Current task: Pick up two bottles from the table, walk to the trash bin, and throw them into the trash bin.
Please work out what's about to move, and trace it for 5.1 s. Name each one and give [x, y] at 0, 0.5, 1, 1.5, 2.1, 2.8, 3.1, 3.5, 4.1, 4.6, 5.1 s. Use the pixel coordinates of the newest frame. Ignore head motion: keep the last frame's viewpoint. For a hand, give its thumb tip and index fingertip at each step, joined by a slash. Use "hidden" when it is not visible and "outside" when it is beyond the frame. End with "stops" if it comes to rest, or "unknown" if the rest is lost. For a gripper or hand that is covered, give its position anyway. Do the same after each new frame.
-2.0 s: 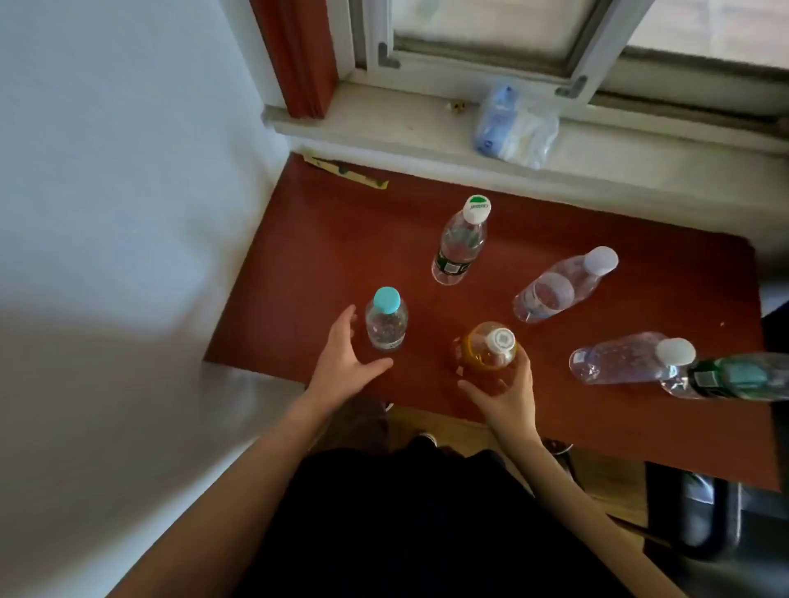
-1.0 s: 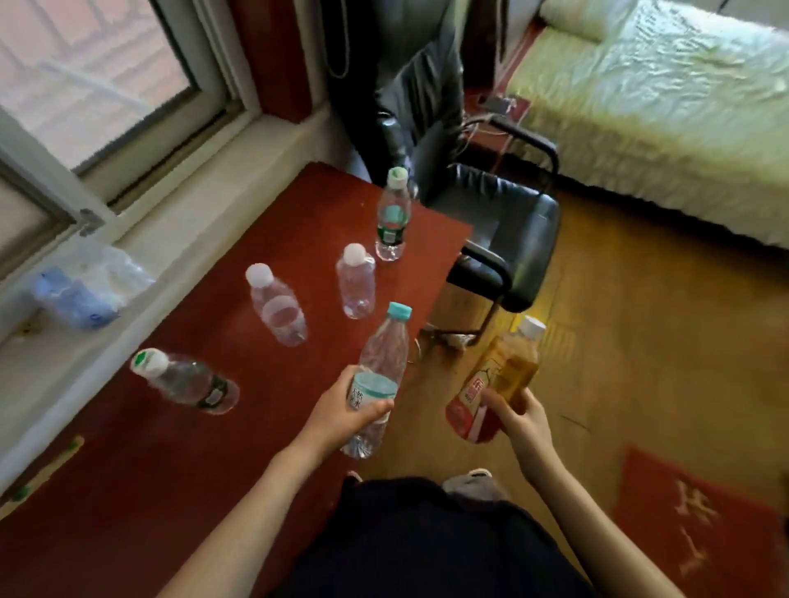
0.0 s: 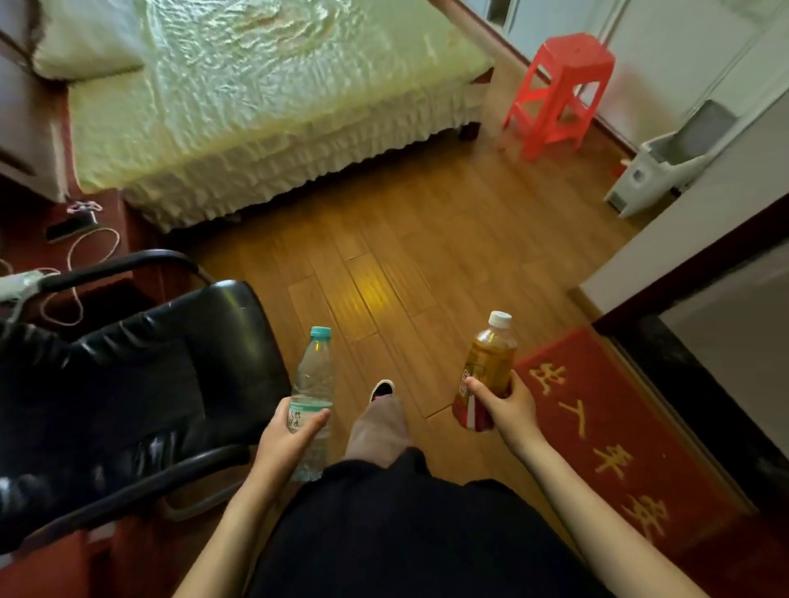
clear water bottle with teal cap: [312, 401] [374, 171] [425, 72] [457, 11] outside outside outside [736, 39] [684, 150] [666, 174] [663, 178]
yellow and red labeled drink bottle: [486, 374] [514, 233] [543, 91] [564, 30] [648, 33] [743, 6] [763, 12] [756, 73] [703, 159] [695, 166] [694, 164]
left hand: [330, 410]/[320, 405] [386, 179]/[378, 180] [436, 73]/[427, 79] [466, 12]/[460, 15] outside outside outside [739, 31]/[734, 40] [680, 148]/[684, 148] [662, 172]/[664, 171] [659, 177]/[661, 175]
right hand: [468, 381]/[478, 372] [495, 238]/[506, 235] [529, 96]/[535, 92] [553, 29]/[563, 35] [640, 19]/[650, 43] outside/[743, 12] outside/[763, 15] [758, 56]/[755, 75] [702, 144]/[700, 159] [693, 156]/[693, 161] [690, 157]/[695, 158]

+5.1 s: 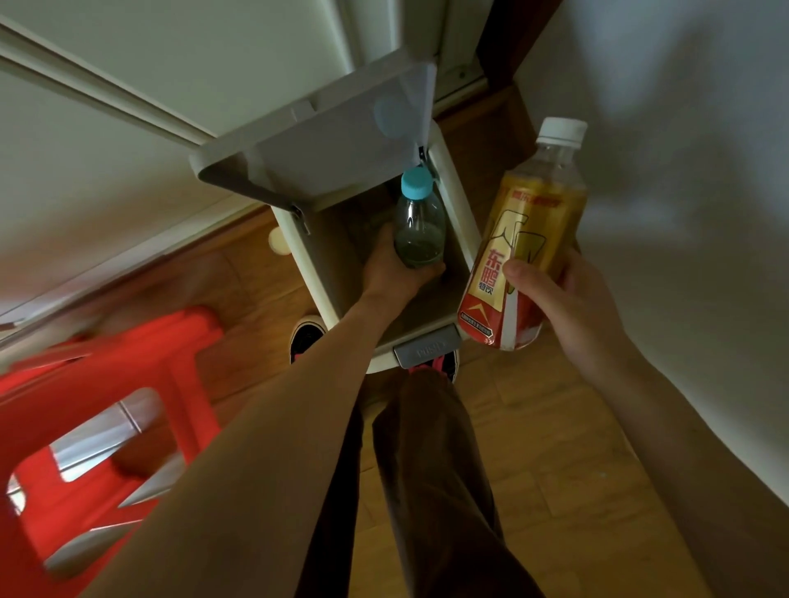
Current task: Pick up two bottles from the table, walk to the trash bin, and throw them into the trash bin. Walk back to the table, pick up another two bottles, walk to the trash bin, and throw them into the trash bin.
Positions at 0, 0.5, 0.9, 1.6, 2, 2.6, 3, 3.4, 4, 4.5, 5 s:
clear water bottle with teal cap: [419, 224] [359, 233] [359, 233] [359, 233] [359, 233] [359, 233] [359, 233] hidden hidden hidden hidden
yellow and red labeled drink bottle: [523, 240] [506, 246] [417, 239] [376, 246] [394, 276] [394, 276] [394, 276] [394, 276] hidden hidden hidden
left hand: [443, 269]/[406, 225] [352, 271]/[341, 233] [307, 242]/[291, 223] [307, 248]/[290, 225] outside/[23, 335] unknown
right hand: [506, 272]/[512, 246] [478, 281]/[490, 241] [379, 280]/[413, 225] [358, 269]/[382, 228] [396, 326]/[429, 242] unknown

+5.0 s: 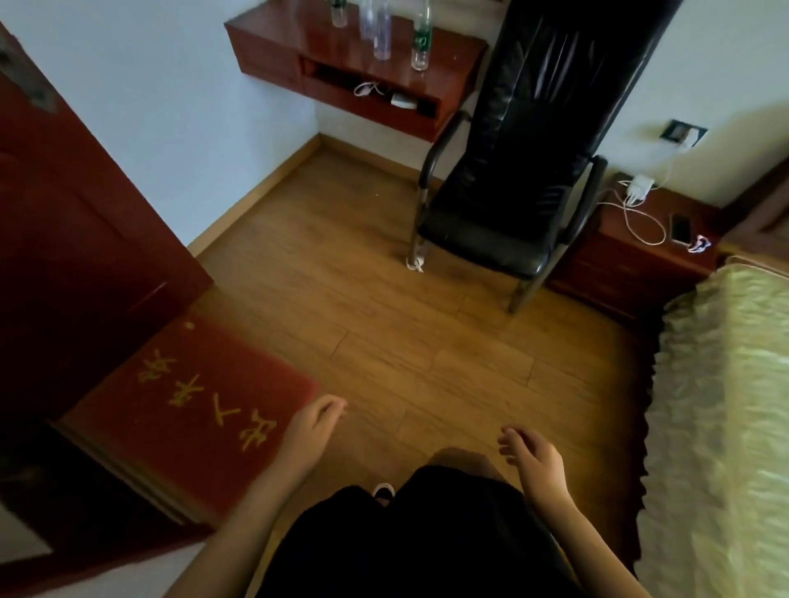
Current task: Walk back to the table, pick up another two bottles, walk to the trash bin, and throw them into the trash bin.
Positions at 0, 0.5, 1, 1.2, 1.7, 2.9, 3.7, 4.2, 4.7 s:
clear straight-sided bottle with white cap: [382, 32] [382, 32] [382, 32] [382, 32] [382, 32] [382, 28] [358, 41] [392, 97] [402, 169]
green-label water bottle with white cap: [422, 37] [422, 37] [422, 37] [422, 37] [422, 37] [423, 32] [375, 77] [330, 129] [316, 201]
left hand: [340, 403]/[352, 410] [372, 252]/[382, 255] [319, 188]/[328, 190] [307, 134]/[315, 132] [321, 65]/[328, 67] [380, 24]/[386, 17] [358, 23]/[364, 43] [388, 85]/[394, 96] [396, 158]/[410, 172]
right hand: [506, 433]/[498, 434] [483, 243]/[478, 248] [413, 132]/[409, 134] [394, 109]/[390, 114] [395, 83]/[390, 86] [407, 26]/[424, 32] [369, 68]/[375, 79] [334, 117]/[332, 134] [323, 193]/[321, 205]

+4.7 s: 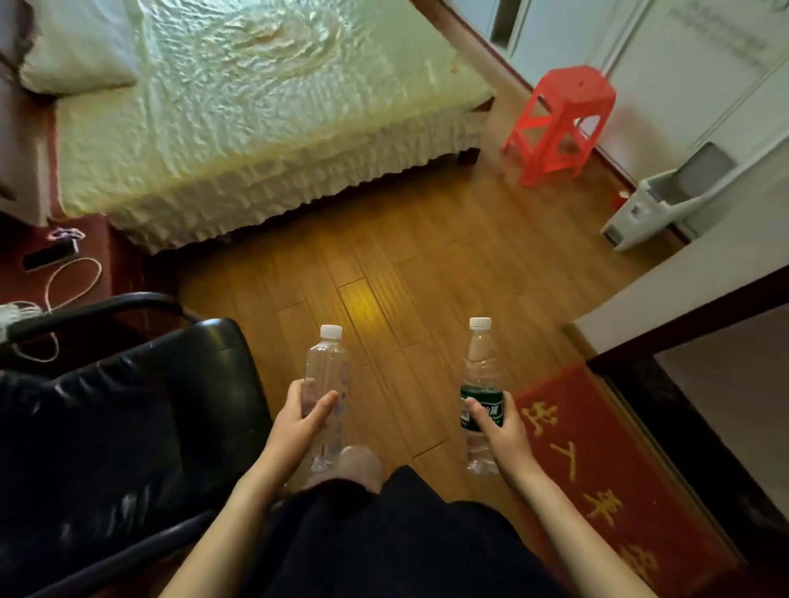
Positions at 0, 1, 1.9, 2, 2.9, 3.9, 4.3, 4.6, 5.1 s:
clear straight-sided bottle with white cap: [325, 401] [494, 100] outside outside [767, 21] [697, 172] [686, 186] [688, 177] [688, 177]
green-label water bottle with white cap: [481, 397] [578, 185] [675, 58] [690, 52] [783, 99] [685, 202] [681, 208] [683, 205] [692, 185]
left hand: [338, 392]/[324, 383] [500, 110]/[487, 120] [601, 14]/[594, 19] [624, 2]/[616, 8] [747, 48]/[736, 53] [678, 191]/[675, 193] [667, 207]/[663, 204] [670, 200]/[669, 199] [661, 176]/[666, 172]
right hand: [467, 402]/[475, 396] [570, 178]/[575, 185] [670, 48]/[673, 61] [685, 43]/[690, 53] [785, 83]/[784, 100] [694, 185]/[683, 205] [686, 195]/[681, 207] [686, 193]/[685, 203] [687, 171]/[694, 183]

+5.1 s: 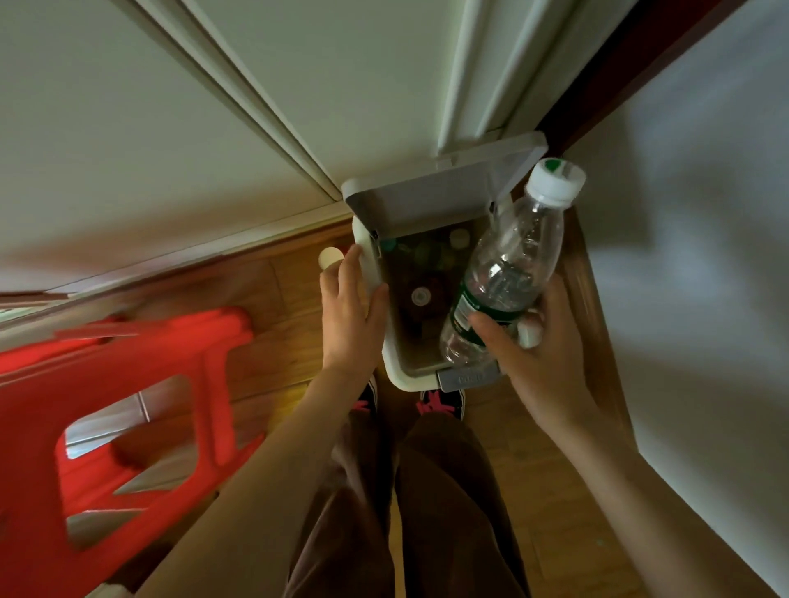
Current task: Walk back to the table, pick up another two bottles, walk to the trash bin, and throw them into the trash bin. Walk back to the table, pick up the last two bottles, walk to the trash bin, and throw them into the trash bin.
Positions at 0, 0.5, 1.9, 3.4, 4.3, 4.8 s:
green-label water bottle with white cap: [504, 271] [453, 270] hidden hidden hidden hidden
right hand: [471, 320]/[501, 267] [436, 309]/[462, 275] unknown

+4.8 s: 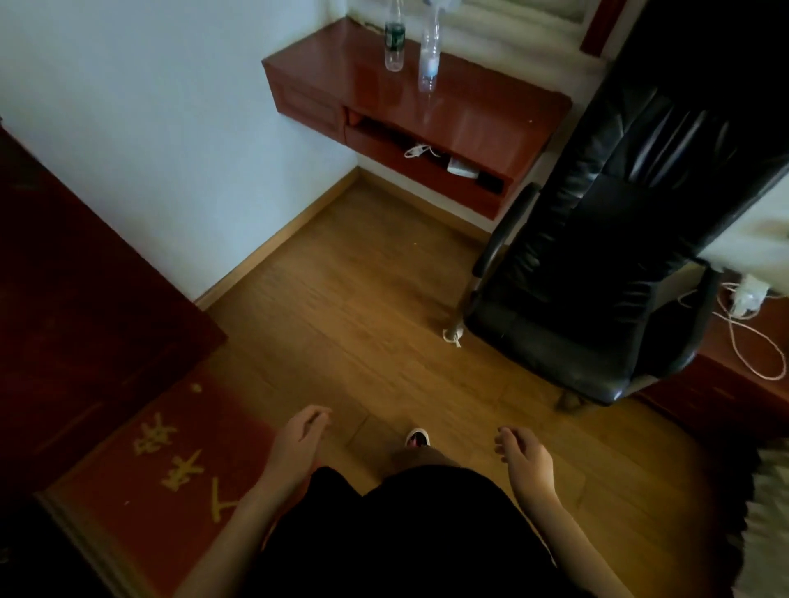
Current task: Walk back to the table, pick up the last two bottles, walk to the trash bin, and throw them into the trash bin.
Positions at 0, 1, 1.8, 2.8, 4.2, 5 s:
green-label water bottle with white cap: [394, 36] [394, 36] [394, 36] [399, 25] [431, 214] [577, 553]
clear bottle with white and blue label: [429, 52] [429, 52] [429, 52] [434, 34] [341, 262] [362, 589]
left hand: [325, 416]/[337, 416] [356, 137]/[364, 139] [377, 56]/[381, 57] [400, 19]/[401, 20] [437, 202]/[427, 217] [588, 557]/[573, 555]
right hand: [502, 429]/[494, 435] [455, 162]/[449, 167] [442, 66]/[445, 66] [425, 31]/[432, 42] [340, 254]/[340, 269] [366, 579]/[361, 576]

